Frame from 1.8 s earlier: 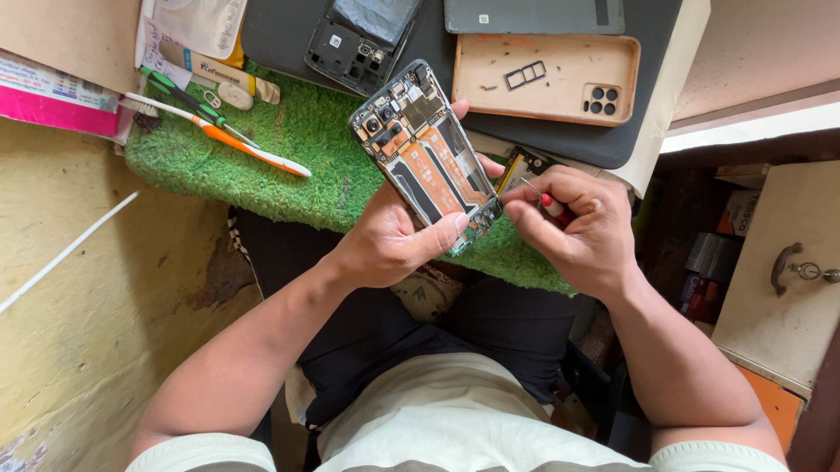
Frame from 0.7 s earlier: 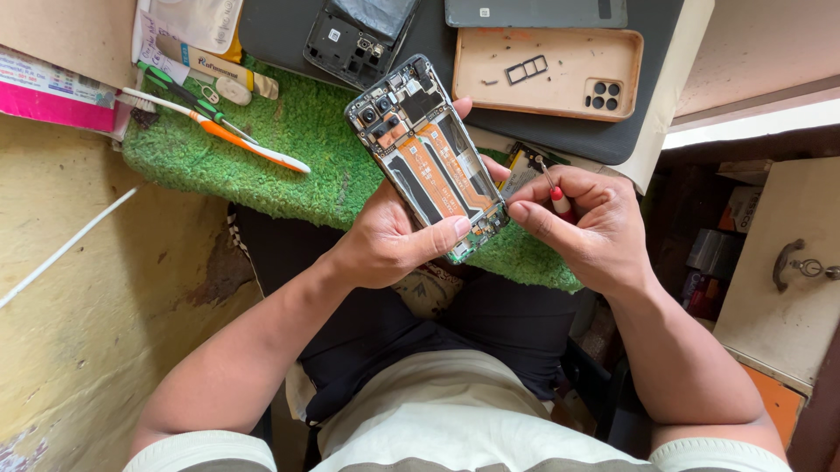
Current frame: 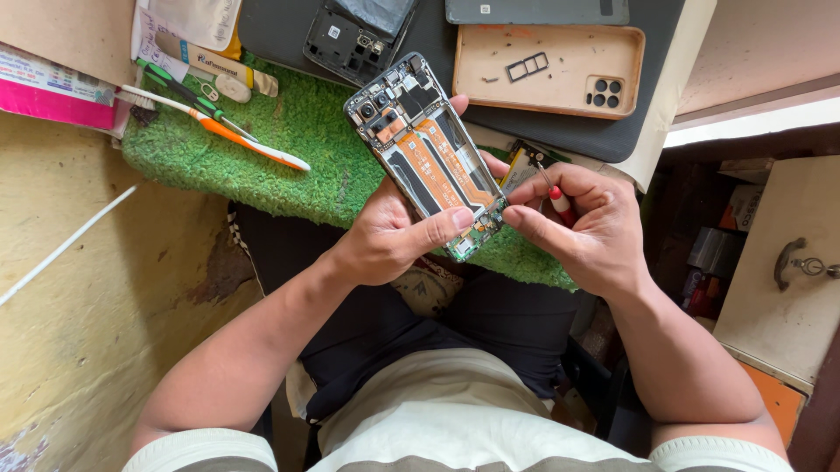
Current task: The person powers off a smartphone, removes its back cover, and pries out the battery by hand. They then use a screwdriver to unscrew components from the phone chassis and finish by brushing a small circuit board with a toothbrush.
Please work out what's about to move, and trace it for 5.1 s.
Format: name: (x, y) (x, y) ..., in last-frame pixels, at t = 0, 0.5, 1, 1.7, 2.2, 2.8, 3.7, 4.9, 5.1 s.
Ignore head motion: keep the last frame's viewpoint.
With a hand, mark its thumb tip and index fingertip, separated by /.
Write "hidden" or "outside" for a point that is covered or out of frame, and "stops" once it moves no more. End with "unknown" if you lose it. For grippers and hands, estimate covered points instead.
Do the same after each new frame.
opened smartphone chassis: (427, 155) (427, 153) (427, 152) (422, 150) (419, 146) (436, 167) (448, 173) stops
red screwdriver with white cap: (554, 191) (555, 192) (566, 184) (575, 179) (573, 162) (523, 270) (504, 279) (501, 300) (502, 304)
small green circuit board: (482, 228) (480, 229) (483, 228) (479, 224) (479, 219) (467, 253) (467, 261) stops
left hand: (466, 219)/(455, 103) (457, 210)/(456, 101) (458, 210)/(455, 100) (458, 207)/(450, 99) (448, 229)/(439, 95) (474, 223)/(462, 125) (477, 229)/(474, 134) (486, 241)/(470, 136) (489, 241)/(470, 137)
right hand: (516, 210)/(519, 205) (519, 205)/(520, 206) (529, 194)/(528, 192) (542, 187)/(538, 184) (574, 172)/(553, 151) (496, 234)/(495, 220) (494, 238)/(491, 227) (478, 247)/(475, 237) (482, 250)/(479, 240)

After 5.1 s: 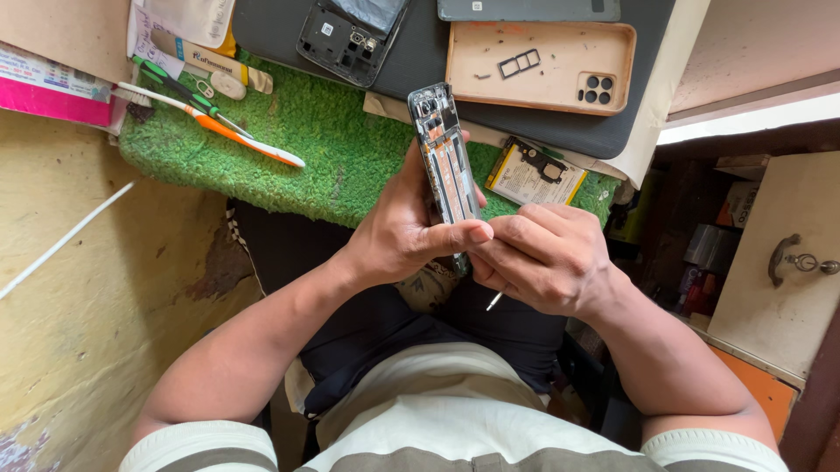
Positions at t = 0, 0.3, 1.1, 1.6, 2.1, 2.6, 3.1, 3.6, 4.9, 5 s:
opened smartphone chassis: (445, 170) (446, 172) (441, 169) (437, 169) (413, 164) (416, 190) (435, 183) (412, 176) (417, 180) (419, 181)
red screwdriver with white cap: (496, 299) (494, 298) (539, 256) (534, 253) (574, 224) (549, 233) (524, 222) (556, 209) (573, 220) (574, 218)
small green circuit board: (461, 264) (461, 264) (466, 252) (463, 252) (478, 224) (493, 207) stops
left hand: (483, 237)/(465, 134) (484, 237)/(466, 135) (472, 226)/(463, 131) (466, 227)/(463, 132) (463, 253)/(437, 118) (464, 286)/(427, 148) (430, 175)/(422, 166) (475, 202)/(467, 198) (467, 206)/(464, 183) (463, 204)/(460, 181)
right hand: (477, 246)/(474, 236) (479, 246)/(480, 240) (491, 229)/(489, 212) (486, 233)/(489, 217) (504, 219)/(515, 189) (473, 258)/(498, 168) (468, 248)/(503, 159) (491, 239)/(525, 152) (506, 230)/(538, 161) (512, 228)/(540, 164)

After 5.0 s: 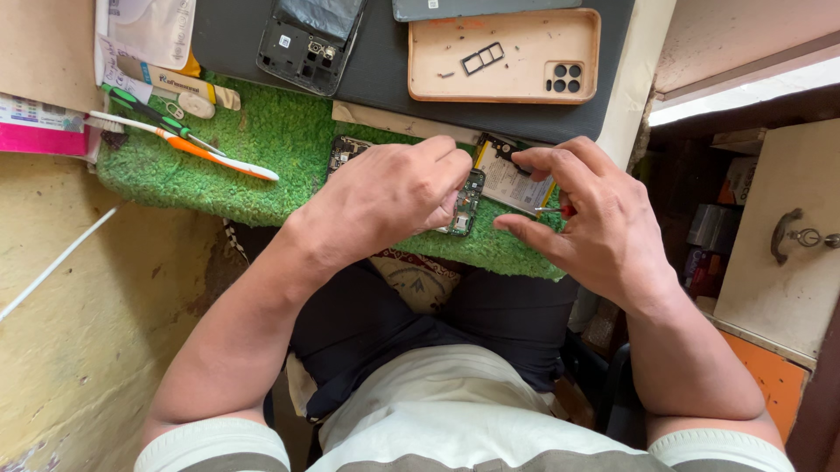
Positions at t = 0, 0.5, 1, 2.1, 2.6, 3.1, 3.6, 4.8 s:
red screwdriver with white cap: (562, 210) (568, 202) (562, 194) (527, 223) (528, 219) (516, 233) (510, 227) (515, 209)
left hand: (450, 203)/(444, 180) (467, 205)/(454, 197) (451, 204)/(445, 190) (442, 200)/(442, 188) (443, 201)/(443, 188) (443, 201)/(441, 188) (444, 202)/(440, 189) (445, 198)/(449, 181)
right hand: (500, 224)/(522, 157) (516, 213)/(530, 147) (540, 199)/(528, 141) (505, 229)/(494, 207) (506, 223)/(497, 207) (501, 239)/(491, 225) (506, 238)/(496, 223) (517, 227)/(497, 210)

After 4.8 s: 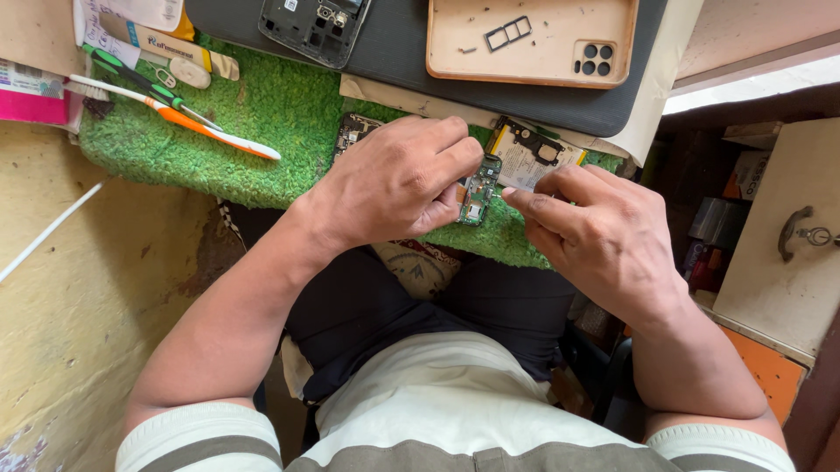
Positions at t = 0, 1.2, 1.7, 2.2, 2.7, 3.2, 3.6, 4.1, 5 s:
red screwdriver with white cap: (525, 198) (528, 196) (529, 194) (530, 195) (530, 195) (566, 193) (545, 189) (572, 177) (569, 184)
left hand: (452, 183)/(458, 166) (475, 234)/(502, 181) (473, 232)/(504, 158) (471, 233)/(492, 140) (473, 235)/(504, 155) (472, 234)/(506, 157) (469, 232)/(497, 133) (451, 234)/(492, 179) (446, 227)/(462, 175)
right hand: (526, 217)/(507, 198) (527, 204)/(522, 192) (523, 201)/(521, 184) (523, 199)/(519, 185) (521, 200)/(518, 186) (548, 188)/(550, 167) (524, 181)/(523, 155) (559, 174)/(541, 129) (548, 186)/(547, 164)

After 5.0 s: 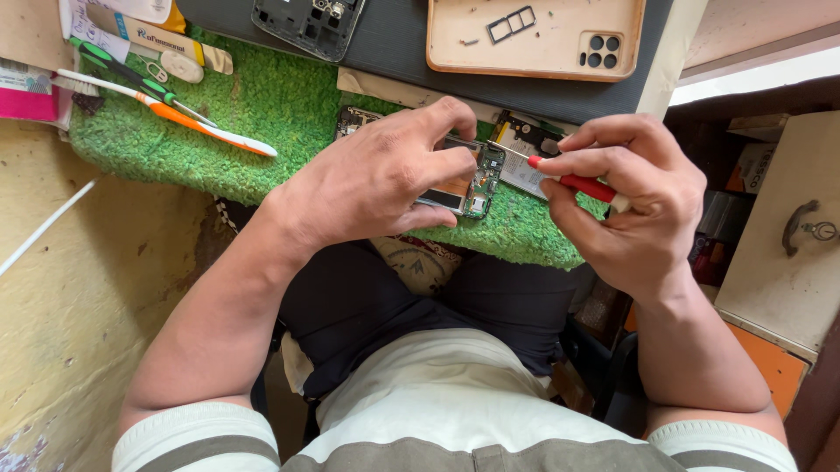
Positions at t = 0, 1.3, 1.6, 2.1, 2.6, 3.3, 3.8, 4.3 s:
red screwdriver with white cap: (572, 180) (540, 198) (520, 199) (470, 172) (507, 135) (579, 183) (564, 198) (555, 200)
left hand: (446, 223)/(462, 171) (449, 220)/(471, 153) (452, 219)/(468, 157) (460, 215)/(480, 142) (465, 213)/(492, 117) (460, 215)/(479, 144) (449, 203)/(455, 120) (447, 203)/(448, 116)
right hand: (550, 181)/(550, 159) (511, 201)/(521, 187) (502, 207)/(509, 186) (475, 187)/(477, 141) (504, 162)/(508, 127) (540, 194)/(560, 172) (528, 198)/(557, 186) (521, 201)/(549, 190)

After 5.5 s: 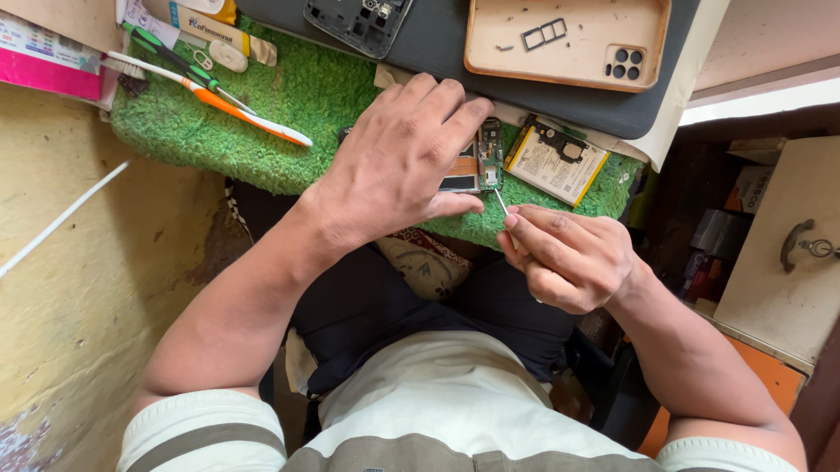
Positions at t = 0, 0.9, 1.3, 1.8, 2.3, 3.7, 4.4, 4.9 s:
opened smartphone chassis: (425, 157) (417, 162) (415, 161) (414, 163) (423, 170) (445, 179) (445, 178) (427, 165)
red screwdriver with white cap: (514, 229) (536, 251) (515, 232) (513, 237) (621, 204) (561, 172) (573, 170) (587, 172)
small green circuit board: (491, 152) (491, 152) (491, 152) (491, 152) (491, 152) (513, 178) (520, 181) (537, 178)
left hand: (473, 204)/(481, 104) (481, 204)/(481, 112) (482, 204)/(485, 113) (477, 207)/(492, 124) (482, 214)/(500, 137) (499, 221)/(527, 122) (498, 224)/(524, 126) (480, 210)/(515, 120)
right hand: (502, 226)/(543, 261) (507, 227)/(552, 251) (502, 229)/(549, 262) (501, 231)/(533, 257) (575, 183)/(559, 181) (524, 175)/(537, 186) (534, 174)/(543, 187) (551, 181)/(553, 189)

